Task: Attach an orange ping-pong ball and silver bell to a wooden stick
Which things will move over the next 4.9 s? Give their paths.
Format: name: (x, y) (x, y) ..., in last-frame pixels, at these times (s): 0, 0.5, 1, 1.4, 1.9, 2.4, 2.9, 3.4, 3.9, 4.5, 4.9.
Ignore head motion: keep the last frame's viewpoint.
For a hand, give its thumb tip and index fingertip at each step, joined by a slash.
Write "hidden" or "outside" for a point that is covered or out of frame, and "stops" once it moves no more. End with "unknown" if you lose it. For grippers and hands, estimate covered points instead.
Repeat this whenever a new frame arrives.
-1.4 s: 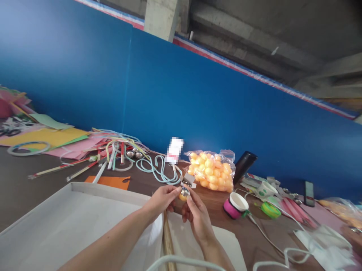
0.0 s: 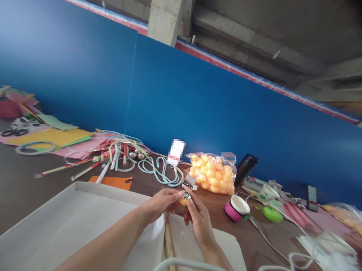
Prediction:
orange ball with silver metal studs: (185, 199) (184, 197) (170, 181) (172, 182) (171, 181) (169, 178) (167, 178) (166, 178) (165, 178) stops
small hammer with wooden handle: (169, 243) (169, 243) (167, 238) (165, 239) (178, 222) (190, 205) (181, 204) stops
left hand: (184, 192)/(186, 201) (183, 190)/(186, 199) (169, 176)/(169, 176) (170, 178)/(172, 178) (170, 177)/(171, 173) (166, 175)/(169, 171) (165, 174)/(165, 171) (164, 174)/(164, 172) stops
right hand: (189, 199)/(186, 188) (190, 199)/(185, 189) (166, 234)/(166, 212) (166, 262)/(162, 216) (179, 224)/(175, 217) (186, 213)/(187, 209) (182, 210)/(177, 217) (182, 209)/(177, 219) stops

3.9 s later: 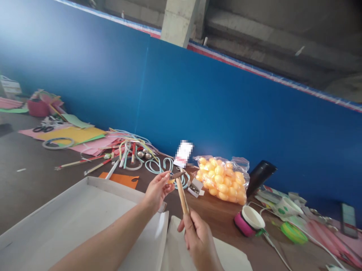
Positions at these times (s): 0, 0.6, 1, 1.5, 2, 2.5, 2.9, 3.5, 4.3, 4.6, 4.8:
right hand: (188, 214)/(184, 228) (188, 213)/(183, 227) (188, 214)/(183, 226) (187, 214)/(182, 227) (187, 215)/(181, 226) (189, 214)/(183, 220) (189, 213)/(183, 224) (189, 213)/(183, 225) (190, 214)/(185, 224) (190, 214)/(183, 224) (190, 214)/(183, 222)

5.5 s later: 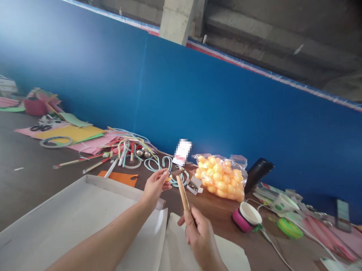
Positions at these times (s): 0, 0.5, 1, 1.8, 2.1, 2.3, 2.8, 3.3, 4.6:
small hammer with wooden handle: (186, 207) (186, 207) (186, 208) (186, 208) (185, 208) (185, 208) (185, 208) (187, 207) (186, 229)
right hand: (188, 210)/(181, 218) (187, 210)/(182, 220) (187, 209)/(183, 223) (187, 210)/(182, 226) (186, 211)/(182, 225) (186, 210)/(181, 225) (187, 210)/(182, 226) (188, 209)/(183, 224) (184, 220)/(183, 207)

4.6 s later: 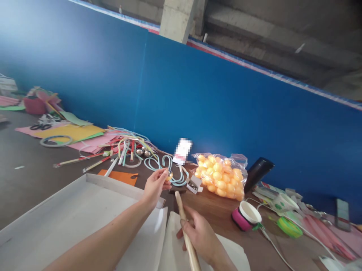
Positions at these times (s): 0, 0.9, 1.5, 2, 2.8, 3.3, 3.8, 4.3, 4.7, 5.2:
orange ball with silver metal studs: (169, 175) (186, 193) (189, 194) (192, 196) (192, 196) (197, 194) (210, 192) (208, 192) (207, 192) (198, 194)
small hammer with wooden handle: (186, 228) (178, 241) stops
left hand: (168, 171)/(168, 169) (184, 189)/(189, 187) (190, 200)/(194, 188) (193, 203)/(194, 185) (191, 196)/(196, 194) (190, 193)/(193, 191) (199, 188)/(199, 187) (204, 184)/(202, 180) (198, 189)/(199, 182) (193, 191)/(192, 194)
right hand: (183, 218)/(182, 206) (192, 202)/(193, 187) (193, 199)/(193, 188) (198, 200)/(195, 188) (195, 201)/(196, 188) (202, 196)/(200, 190) (214, 194)/(213, 191) (212, 194)/(210, 190) (211, 193)/(209, 191) (204, 194)/(200, 193)

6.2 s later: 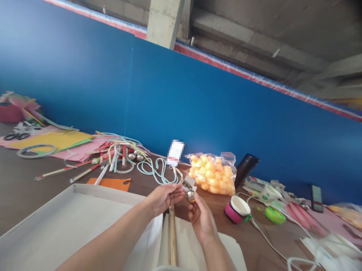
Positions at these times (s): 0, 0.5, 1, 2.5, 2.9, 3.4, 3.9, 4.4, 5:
left hand: (178, 185)/(182, 186) (186, 197)/(183, 194) (182, 192)/(182, 191) (180, 191)/(182, 189) (183, 188)/(180, 194) (184, 190)/(184, 193) (186, 191)/(184, 196) (187, 194)/(186, 193) (187, 193)/(185, 198)

